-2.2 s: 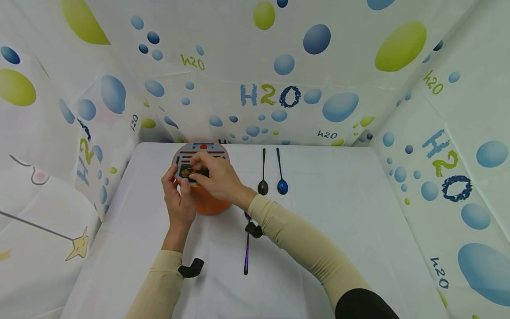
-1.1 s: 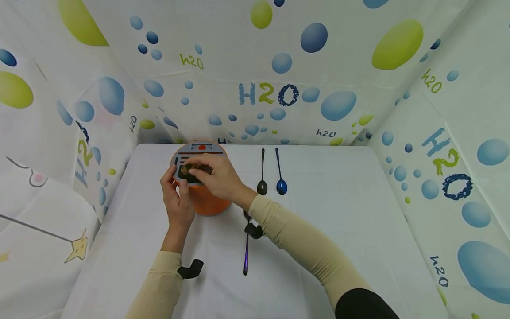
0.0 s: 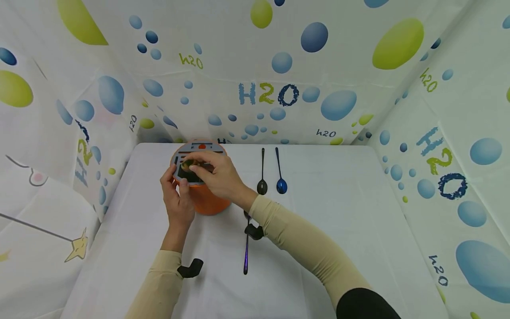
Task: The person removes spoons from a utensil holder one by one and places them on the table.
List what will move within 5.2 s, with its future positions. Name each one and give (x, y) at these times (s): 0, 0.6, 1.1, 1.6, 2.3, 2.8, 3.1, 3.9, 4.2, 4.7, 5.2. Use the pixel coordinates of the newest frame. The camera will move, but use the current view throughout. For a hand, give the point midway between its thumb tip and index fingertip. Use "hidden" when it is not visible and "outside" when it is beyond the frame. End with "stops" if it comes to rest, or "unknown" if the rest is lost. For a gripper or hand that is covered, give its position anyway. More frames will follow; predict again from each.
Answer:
gold spoon with dark green handle: (187, 167) (187, 165) (188, 162) (189, 160) (191, 154) (195, 156) (208, 165) (227, 176) (234, 182) (243, 191) (248, 203)
right hand: (182, 165) (181, 162) (183, 158) (184, 157) (186, 149) (189, 152) (200, 156) (221, 163) (228, 165) (235, 169) (241, 176)

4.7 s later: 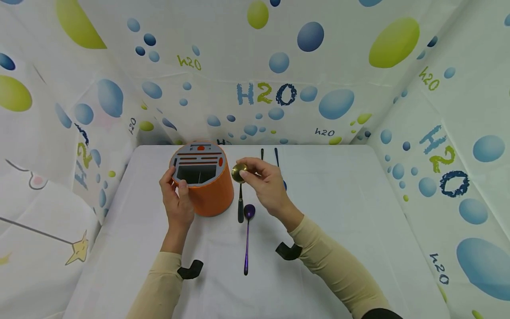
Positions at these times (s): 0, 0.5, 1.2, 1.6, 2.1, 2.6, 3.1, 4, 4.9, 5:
gold spoon with dark green handle: (241, 191) (247, 203) (254, 217) (256, 225) (259, 230) (259, 232) stops
right hand: (233, 169) (239, 177) (247, 188) (250, 196) (253, 202) (254, 204) (254, 206) stops

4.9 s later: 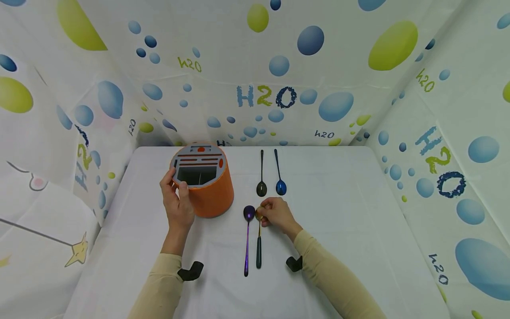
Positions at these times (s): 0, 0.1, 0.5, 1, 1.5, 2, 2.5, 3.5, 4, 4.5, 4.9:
right hand: (252, 209) (253, 209) (254, 210) (256, 210) (257, 203) (256, 201) (252, 191) (250, 187) stops

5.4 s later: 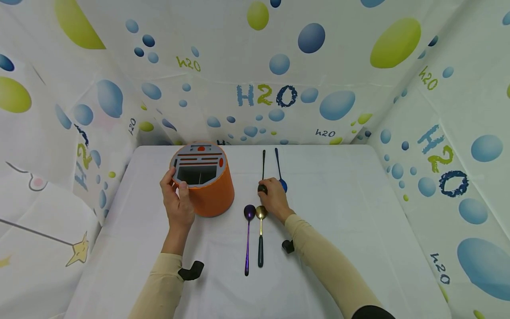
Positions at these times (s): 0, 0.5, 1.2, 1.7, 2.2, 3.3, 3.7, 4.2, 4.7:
black metal spoon: (263, 172) (263, 172) (262, 172) (263, 172) (262, 172) (261, 165) stops
right hand: (253, 187) (254, 186) (253, 186) (253, 186) (253, 186) (257, 178) (258, 175) stops

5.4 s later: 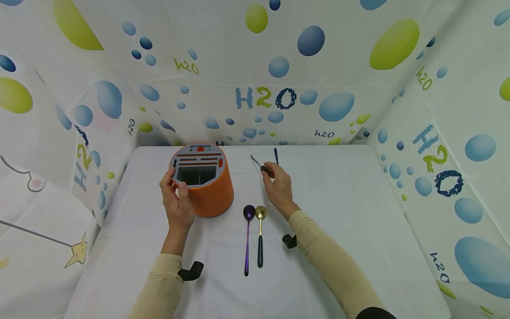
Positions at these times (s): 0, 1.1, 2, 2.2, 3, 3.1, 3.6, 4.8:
black metal spoon: (260, 166) (260, 167) (266, 175) (267, 176) (273, 189) (274, 191) (274, 204) (277, 231)
right hand: (258, 169) (260, 159) (265, 156) (266, 156) (271, 163) (270, 164) (269, 171) (268, 191)

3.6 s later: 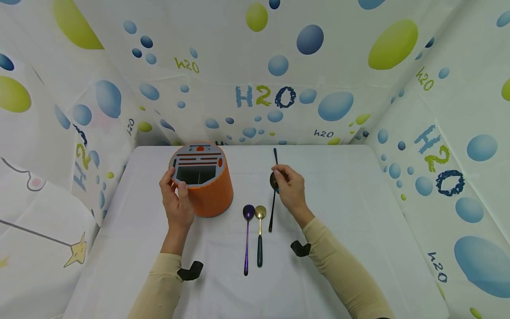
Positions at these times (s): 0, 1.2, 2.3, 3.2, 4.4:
black metal spoon: (273, 203) (277, 230) (275, 240) stops
right hand: (269, 171) (267, 190) (266, 203) stops

